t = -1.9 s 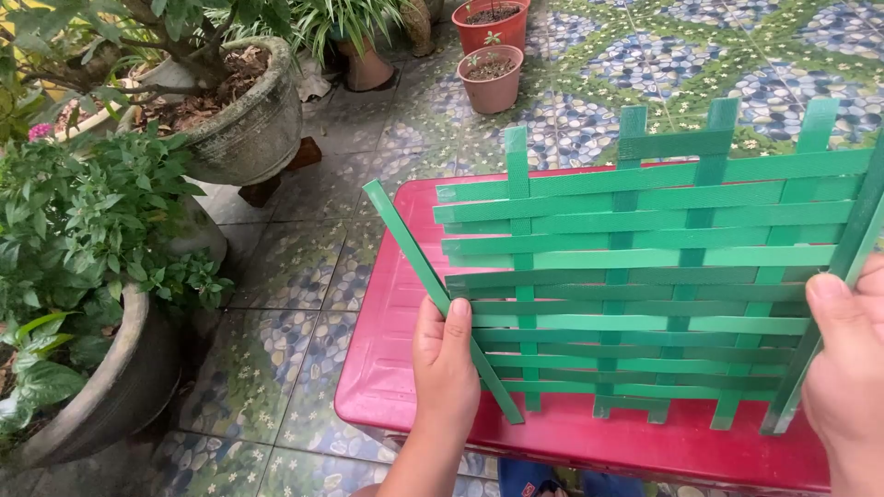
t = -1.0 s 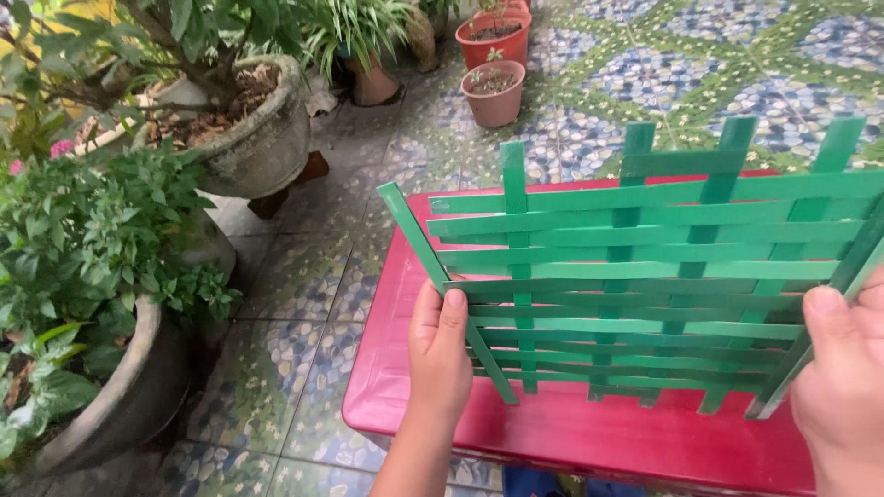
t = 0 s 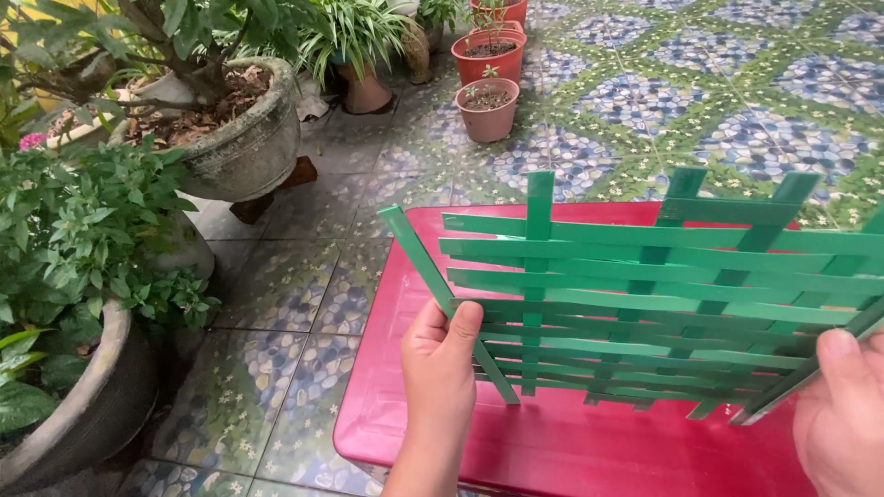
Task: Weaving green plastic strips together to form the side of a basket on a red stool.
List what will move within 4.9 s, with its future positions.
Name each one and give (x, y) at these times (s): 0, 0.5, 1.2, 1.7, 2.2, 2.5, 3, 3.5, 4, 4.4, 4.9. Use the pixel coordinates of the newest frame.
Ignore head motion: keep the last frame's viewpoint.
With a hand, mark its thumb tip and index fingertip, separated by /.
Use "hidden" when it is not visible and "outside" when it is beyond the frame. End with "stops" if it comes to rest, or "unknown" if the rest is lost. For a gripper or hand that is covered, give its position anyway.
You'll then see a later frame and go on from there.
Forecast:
left hand: (474, 304)/(481, 290) (477, 300)/(482, 302) (471, 302)/(484, 282) (443, 303)/(475, 294) (450, 311)/(461, 294) (457, 311)/(464, 294) (459, 307)/(461, 299) (453, 307)/(469, 298) (463, 315)/(466, 298) (464, 305)/(471, 297) (468, 305)/(457, 273)
right hand: (837, 339)/(829, 295) (836, 340)/(840, 290) (839, 339)/(836, 276) (844, 337)/(844, 293) (842, 336)/(844, 284) (839, 335)/(844, 283) (836, 329)/(830, 286) (838, 338)/(841, 300) (839, 335)/(828, 305) (840, 337)/(834, 303) (836, 338)/(835, 289)

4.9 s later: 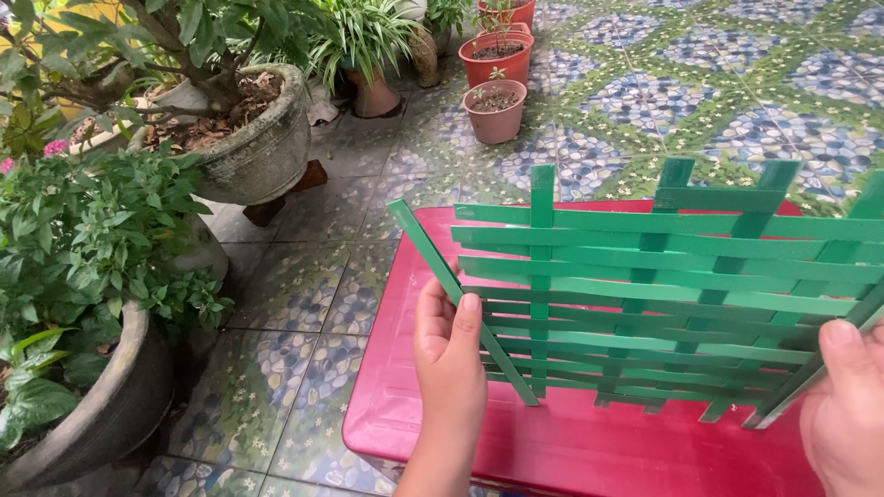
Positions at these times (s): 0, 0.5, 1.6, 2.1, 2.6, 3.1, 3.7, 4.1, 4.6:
woven green strip panel: (656, 301) (656, 303) (646, 309) (651, 311) (655, 313) (652, 315) (651, 314) (641, 317) (639, 319)
light green plastic strip: (470, 312) (468, 313) (469, 322) (473, 326) (475, 326) (472, 330) (471, 332) (468, 339) (463, 346)
left hand: (471, 298)/(461, 268) (469, 299)/(481, 288) (460, 279)/(458, 273) (467, 285)/(468, 289) (467, 288)/(474, 292) (458, 285)/(474, 260) (456, 284)/(471, 253) (450, 298)/(462, 270) (439, 283)/(450, 279)
right hand: (838, 329)/(837, 281) (832, 328)/(837, 274) (829, 327)/(830, 275) (838, 326)/(828, 281) (841, 324)/(833, 283) (833, 323)/(827, 303) (831, 324)/(826, 287) (822, 325)/(818, 278) (822, 328)/(811, 281)

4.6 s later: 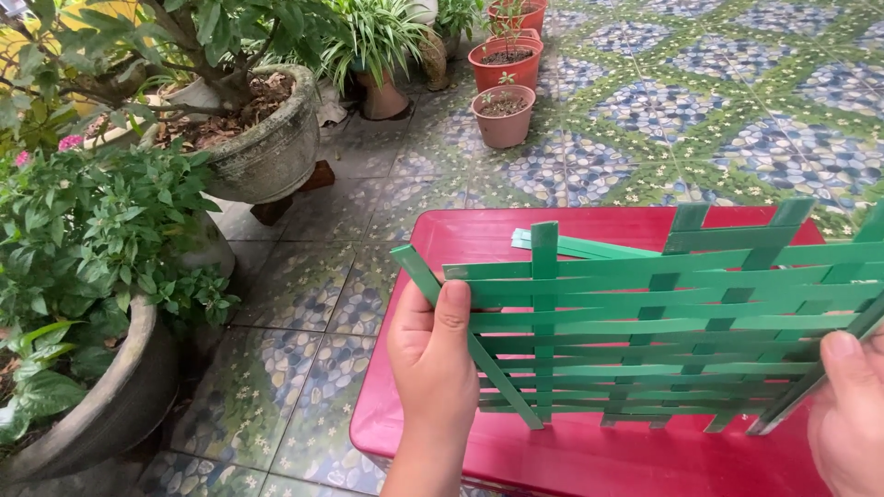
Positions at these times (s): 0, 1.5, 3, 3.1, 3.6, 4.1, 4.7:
woven green strip panel: (653, 326) (651, 332) (651, 330) (647, 327) (644, 323) (642, 325) (629, 344)
light green plastic strip: (477, 348) (477, 358) (520, 342) (519, 341) (516, 330) (519, 328) (516, 347)
left hand: (454, 285)/(464, 281) (456, 292)/(463, 285) (517, 313)/(473, 260) (515, 313)/(477, 267) (522, 344)/(503, 313) (525, 342)/(507, 311) (518, 328)/(493, 276)
right hand: (838, 340)/(827, 292) (835, 344)/(825, 283) (844, 348)/(832, 309) (844, 347)/(838, 311) (833, 352)/(824, 305) (829, 353)/(820, 311) (781, 333)/(762, 296)

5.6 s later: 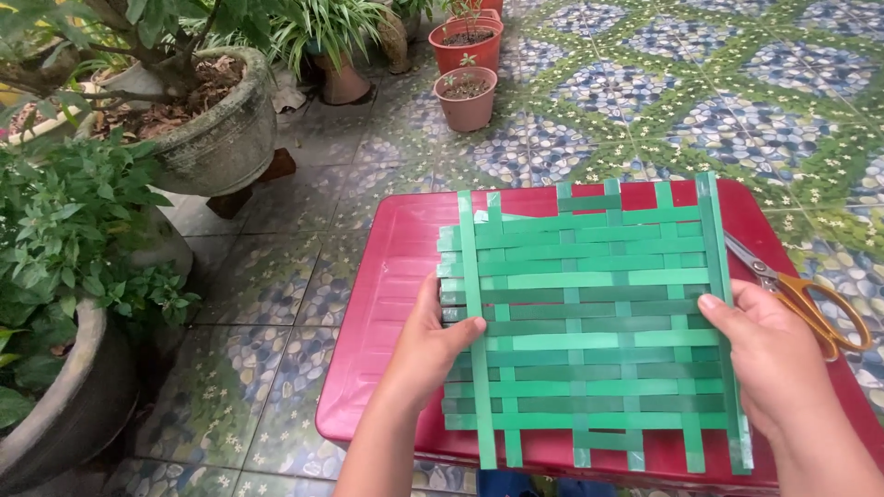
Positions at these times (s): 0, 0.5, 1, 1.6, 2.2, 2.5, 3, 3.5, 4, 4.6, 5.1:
woven green strip panel: (588, 323) (590, 320) (592, 319) (586, 315) (586, 315) (588, 293) (622, 176) (553, 194) (566, 241) (561, 254) (564, 254)
light green plastic strip: (477, 329) (462, 322) (465, 323) (466, 315) (467, 315) (472, 272) (626, 38) (563, 77) (589, 158) (591, 182) (591, 182)
left hand: (484, 317)/(463, 261) (468, 311)/(463, 264) (475, 319)/(478, 288) (476, 308)/(474, 287) (476, 309)/(474, 284) (411, 275)/(461, 265) (536, 321)/(518, 285) (464, 302)/(450, 296) (461, 317)/(450, 312) (445, 308)/(446, 298) (446, 316)/(450, 301)
right hand: (702, 300)/(699, 285) (703, 300)/(722, 283) (704, 301)/(704, 282) (698, 299)/(724, 281) (697, 299)/(693, 286) (714, 295)/(706, 278) (645, 306)/(641, 280) (665, 309)/(681, 287) (662, 322)/(661, 302) (649, 343)/(652, 311) (685, 315)/(676, 292)

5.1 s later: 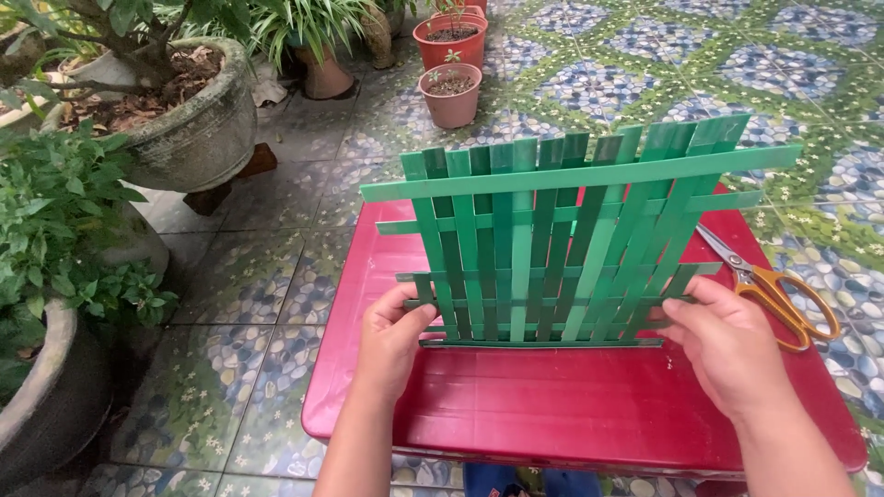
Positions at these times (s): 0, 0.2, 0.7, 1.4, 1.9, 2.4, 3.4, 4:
woven green strip panel: (550, 248) (551, 255) (547, 254) (560, 291) (552, 271) (554, 267) (552, 264) (554, 250)
light green plastic strip: (576, 177) (579, 193) (569, 190) (582, 267) (579, 224) (577, 216) (576, 210) (583, 164)
left hand: (433, 310)/(437, 296) (428, 317)/(441, 303) (424, 312)/(443, 302) (412, 288)/(407, 247) (380, 254)/(396, 249) (384, 252)/(400, 249) (400, 267)/(412, 257) (442, 342)/(426, 347)
right hand: (665, 307)/(657, 284) (669, 316)/(650, 290) (666, 307)/(645, 297) (688, 297)/(678, 286) (697, 293)/(702, 263) (747, 238)/(738, 236) (697, 283)/(708, 245) (663, 288)/(680, 275)

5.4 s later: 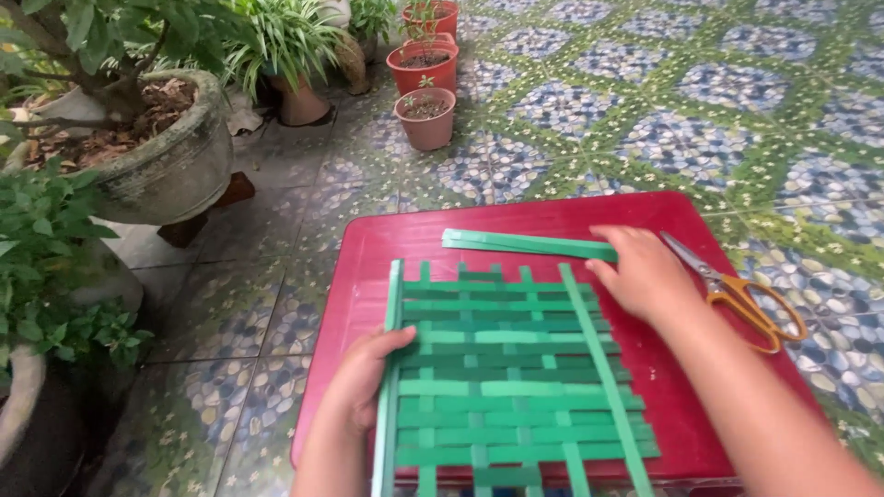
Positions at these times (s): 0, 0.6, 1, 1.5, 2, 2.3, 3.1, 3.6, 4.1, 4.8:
woven green strip panel: (508, 373) (529, 365) (533, 354) stops
light green plastic strip: (604, 370) (604, 364) (591, 335) stops
bundle of green plastic strips: (541, 246) (584, 232) (453, 316) (367, 351) (406, 336) (417, 340) (455, 323) (409, 326) (405, 346) (410, 346)
green plastic strip: hidden hidden hidden hidden hidden hidden (478, 316) (627, 352) (632, 350) (633, 359)
left hand: (417, 333)/(424, 336) (447, 349)/(416, 313) (474, 326)/(485, 308) (374, 340)/(390, 351) (409, 345)/(420, 345) (421, 348)/(423, 346) (471, 334)/(487, 336) (409, 337)/(424, 333) (391, 350)/(389, 332) (427, 344)/(411, 317)
right hand: (587, 263)/(593, 229) (605, 255)/(617, 251) (515, 382)/(494, 328) (609, 352)/(634, 329) (620, 335)/(639, 311) (619, 338)/(645, 314) (568, 349)/(554, 325) (633, 307)/(616, 335) (627, 302)/(608, 328) (624, 318)/(602, 331)

